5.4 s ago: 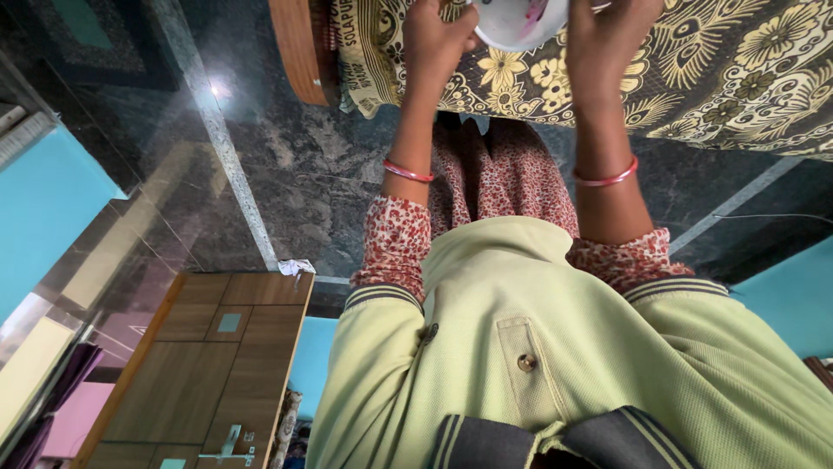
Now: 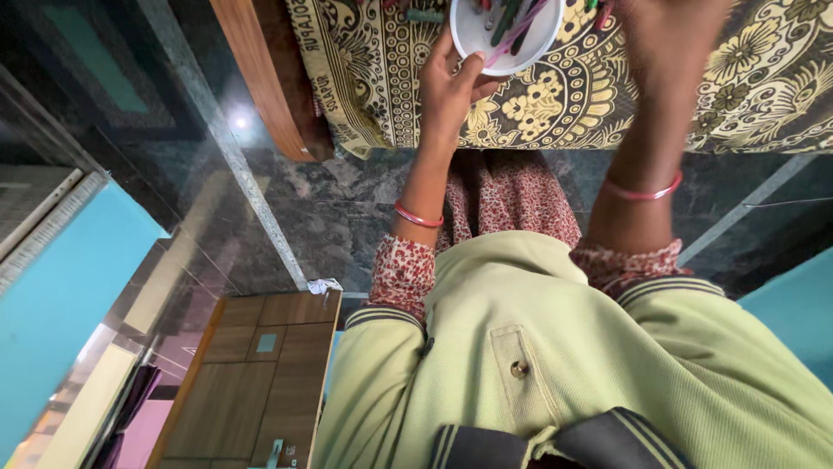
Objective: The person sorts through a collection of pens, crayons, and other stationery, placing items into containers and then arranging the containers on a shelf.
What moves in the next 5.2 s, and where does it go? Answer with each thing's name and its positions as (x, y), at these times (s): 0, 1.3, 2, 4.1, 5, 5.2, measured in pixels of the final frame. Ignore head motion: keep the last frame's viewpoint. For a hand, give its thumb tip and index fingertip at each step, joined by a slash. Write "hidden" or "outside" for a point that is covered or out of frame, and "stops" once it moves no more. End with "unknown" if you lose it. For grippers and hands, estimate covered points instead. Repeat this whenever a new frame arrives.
white plastic cup: (505, 26) (500, 8) (504, 15) (468, 32) (413, 101) (409, 107)
blue and white pen: hidden hidden hidden (479, 9) (384, 141) (384, 141)
left hand: (480, 60)/(463, 16) (472, 44)/(463, 5) (481, 49)/(468, 7) (452, 63)/(435, 23) (404, 132)/(385, 101) (399, 137)/(386, 110)

